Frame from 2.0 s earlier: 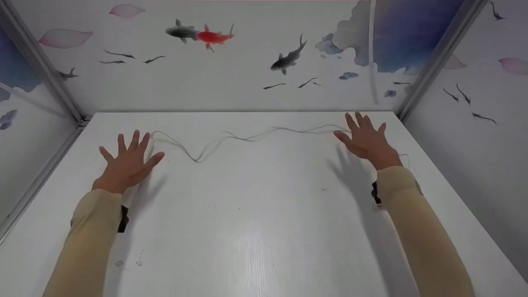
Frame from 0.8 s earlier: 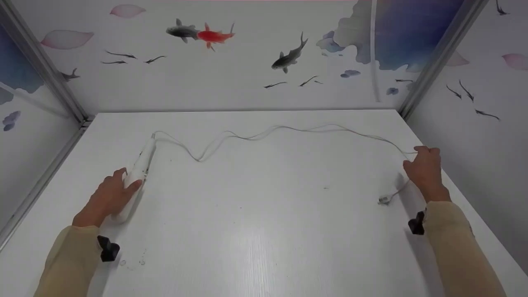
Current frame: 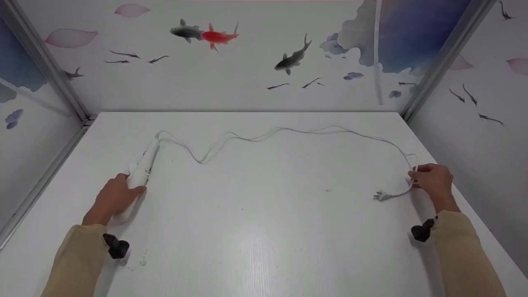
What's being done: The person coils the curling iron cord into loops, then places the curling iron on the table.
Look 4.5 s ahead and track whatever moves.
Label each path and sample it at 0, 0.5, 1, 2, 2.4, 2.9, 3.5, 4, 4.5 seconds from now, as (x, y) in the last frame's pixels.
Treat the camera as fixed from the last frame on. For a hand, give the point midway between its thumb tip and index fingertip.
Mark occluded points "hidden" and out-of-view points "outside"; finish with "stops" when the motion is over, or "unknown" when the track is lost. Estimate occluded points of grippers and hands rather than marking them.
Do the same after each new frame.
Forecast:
white curling iron with cord: (142, 172) (155, 162) (185, 158) (223, 143) (231, 143) (237, 141) (234, 135) (238, 135) (239, 140)
left hand: (142, 184) (151, 177) (176, 173) (210, 157) (217, 156) (225, 154) (223, 152) (226, 151) (227, 155)
right hand: (414, 173) (425, 174) (433, 172) (418, 156) (380, 142) (316, 142) (283, 160) (279, 170) (283, 169)

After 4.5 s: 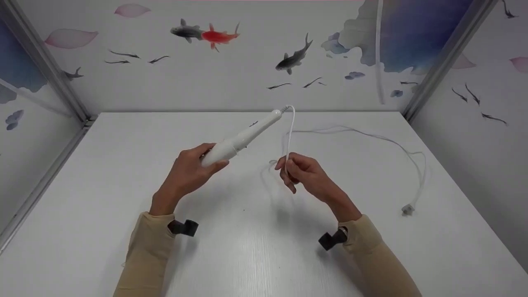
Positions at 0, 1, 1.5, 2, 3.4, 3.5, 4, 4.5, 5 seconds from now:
white curling iron with cord: (240, 140) (252, 176) (254, 187) (255, 182) (240, 156) (239, 157) (243, 167) (249, 181) (254, 187)
left hand: (228, 156) (237, 182) (240, 190) (242, 188) (225, 166) (225, 167) (230, 175) (235, 185) (240, 191)
right hand: (285, 170) (289, 179) (293, 172) (298, 163) (290, 169) (290, 171) (292, 173) (303, 168) (297, 170)

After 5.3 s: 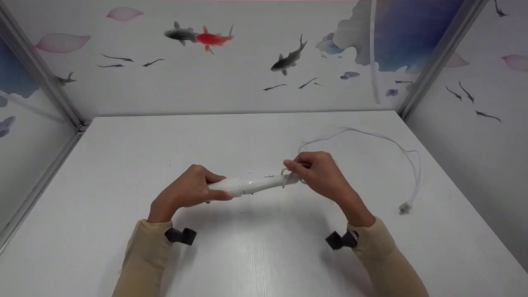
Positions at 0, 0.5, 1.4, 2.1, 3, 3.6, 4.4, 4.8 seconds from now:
white curling iron with cord: (248, 186) (240, 173) (240, 165) (242, 170) (250, 181) (253, 186) (255, 186) (250, 180)
left hand: (236, 190) (229, 179) (226, 173) (228, 176) (236, 186) (240, 191) (244, 191) (240, 185)
right hand: (290, 170) (282, 173) (283, 181) (285, 180) (296, 163) (303, 162) (296, 163) (291, 166)

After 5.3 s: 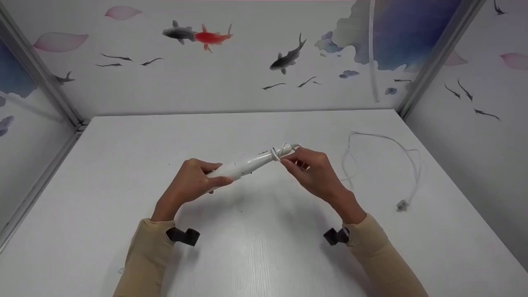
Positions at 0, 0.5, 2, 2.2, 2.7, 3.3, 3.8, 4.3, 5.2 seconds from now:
white curling iron with cord: (245, 167) (242, 165) (247, 179) (250, 184) (253, 191) (253, 191) (250, 180) (245, 170) (245, 173)
left hand: (233, 175) (231, 174) (236, 185) (238, 189) (240, 194) (241, 194) (240, 186) (233, 177) (232, 180)
right hand: (286, 165) (285, 176) (291, 171) (291, 168) (290, 169) (288, 172) (286, 168) (285, 168) (282, 188)

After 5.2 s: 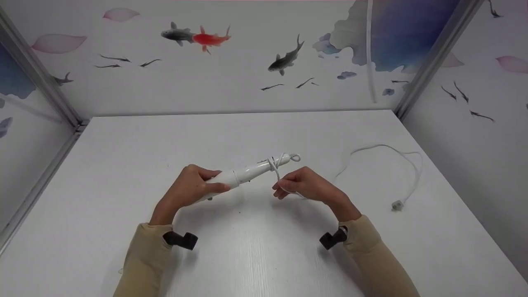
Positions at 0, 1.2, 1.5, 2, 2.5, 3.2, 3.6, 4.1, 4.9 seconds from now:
white curling iron with cord: (243, 175) (241, 177) (241, 179) (241, 181) (244, 184) (237, 174) (230, 171) (228, 163) (231, 164)
left hand: (230, 182) (230, 184) (230, 186) (231, 187) (234, 189) (228, 180) (226, 177) (220, 171) (221, 174)
right hand: (280, 189) (275, 190) (272, 181) (277, 166) (284, 158) (276, 151) (271, 164) (275, 181) (266, 171)

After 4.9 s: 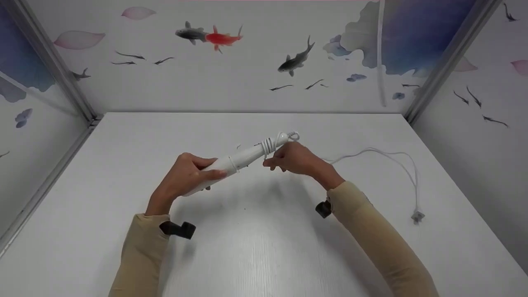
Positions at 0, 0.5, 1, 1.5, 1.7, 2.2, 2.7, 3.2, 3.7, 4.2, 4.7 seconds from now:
white curling iron with cord: (238, 160) (243, 169) (249, 177) (246, 174) (245, 173) (241, 166) (237, 161) (234, 156) (234, 156) (236, 157) (238, 160)
left hand: (228, 169) (232, 174) (240, 182) (238, 180) (236, 179) (234, 173) (231, 170) (225, 165) (225, 164) (228, 166) (229, 169)
right hand: (272, 168) (283, 158) (278, 158) (274, 152) (276, 150) (274, 149) (273, 153) (272, 155) (269, 162) (272, 167) (271, 162)

